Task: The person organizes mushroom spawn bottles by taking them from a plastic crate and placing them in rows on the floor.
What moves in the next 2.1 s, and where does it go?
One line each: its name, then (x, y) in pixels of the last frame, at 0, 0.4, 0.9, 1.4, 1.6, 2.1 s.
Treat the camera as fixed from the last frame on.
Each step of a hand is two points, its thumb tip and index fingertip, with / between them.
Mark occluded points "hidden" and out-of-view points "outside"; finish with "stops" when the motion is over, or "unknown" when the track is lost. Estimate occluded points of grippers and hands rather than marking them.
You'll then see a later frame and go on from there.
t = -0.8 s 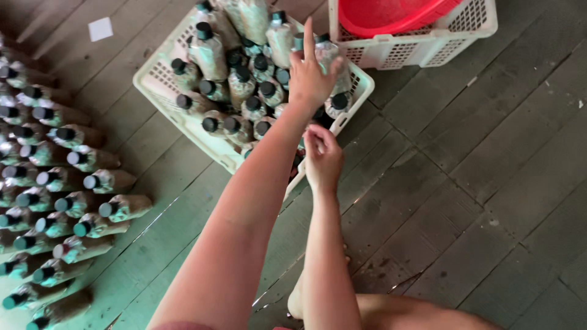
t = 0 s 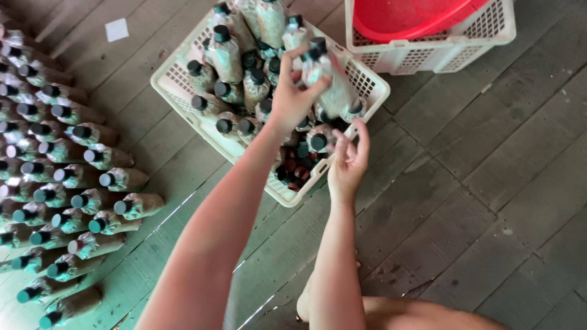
spawn bottle with black cap: (327, 81) (319, 110) (287, 118) (213, 132) (193, 136) (207, 135)
left hand: (330, 82)/(312, 52) (327, 89)/(314, 63) (279, 94)/(264, 75) (198, 133)/(140, 88) (171, 127)/(125, 91) (193, 119)/(169, 99)
right hand: (342, 139)/(355, 122) (332, 140)/(344, 134) (320, 146)/(316, 133) (249, 160)/(256, 145) (228, 179)/(246, 165) (232, 168)/(236, 166)

